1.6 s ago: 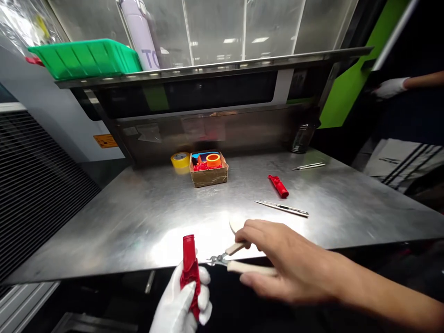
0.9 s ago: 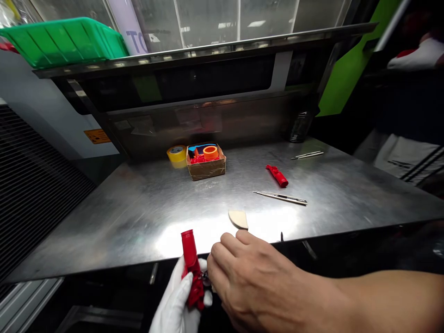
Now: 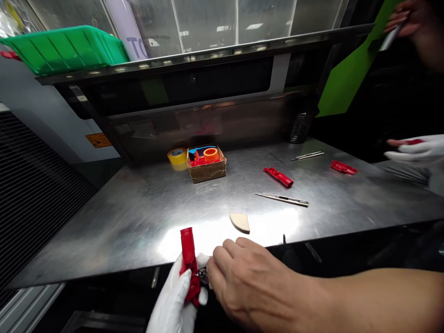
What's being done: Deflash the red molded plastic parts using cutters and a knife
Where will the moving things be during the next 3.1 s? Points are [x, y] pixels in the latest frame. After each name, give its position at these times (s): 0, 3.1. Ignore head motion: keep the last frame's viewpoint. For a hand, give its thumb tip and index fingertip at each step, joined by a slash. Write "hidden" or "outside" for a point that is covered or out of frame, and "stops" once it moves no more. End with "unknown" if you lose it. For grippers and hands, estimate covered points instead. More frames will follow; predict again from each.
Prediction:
red molded plastic part: [189, 265] [208, 198]
cutters with cream handles: [205, 275] [222, 214]
left hand: [195, 270]/[197, 259] [202, 205]/[210, 204]
right hand: [225, 283]/[225, 285] [224, 225]/[229, 215]

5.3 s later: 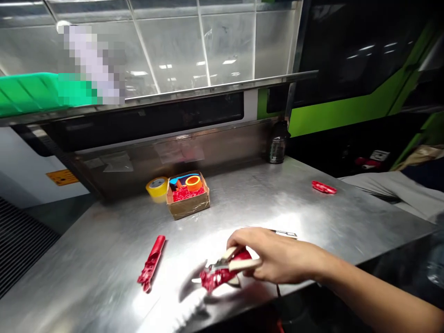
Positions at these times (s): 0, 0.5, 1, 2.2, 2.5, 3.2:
red molded plastic part: [223, 271] [188, 308] [183, 331] [177, 329] [178, 324] [180, 313]
cutters with cream handles: [231, 261] [226, 265] [213, 303] hidden hidden hidden
left hand: [206, 280]/[208, 268] [192, 305]/[207, 315] [194, 328]/[198, 288] [192, 327]/[194, 309] unknown
right hand: [254, 268]/[236, 258] [240, 286]/[227, 259] [229, 324]/[219, 297] outside [215, 332]/[211, 332] outside/[216, 328]

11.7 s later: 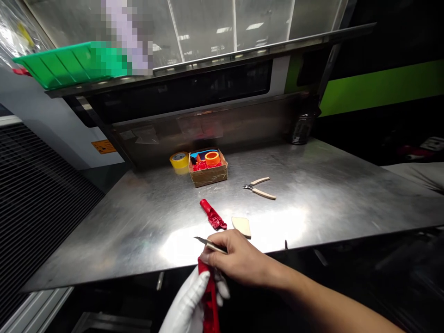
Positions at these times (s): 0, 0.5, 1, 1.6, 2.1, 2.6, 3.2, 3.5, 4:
red molded plastic part: [210, 297] [217, 297] [209, 289] [203, 291] [197, 296] [192, 296] [196, 297] stops
slim metal utility knife: [214, 247] [217, 240] [216, 240] [215, 244] [219, 250] [212, 268] [206, 271] [206, 272] [207, 275]
left hand: [212, 275]/[219, 279] [212, 276]/[226, 275] [201, 264]/[220, 283] [200, 265]/[214, 288] [191, 262]/[201, 291] [184, 263]/[197, 290] [195, 264]/[200, 276] [195, 263]/[197, 274] [194, 268]/[196, 282]
right hand: [206, 262]/[212, 271] [208, 249]/[213, 258] [208, 251]/[216, 262] [210, 254]/[215, 265] [211, 255]/[219, 260] [225, 269]/[228, 275] [223, 274]/[222, 279] [221, 277]/[222, 281] [222, 286]/[227, 288]

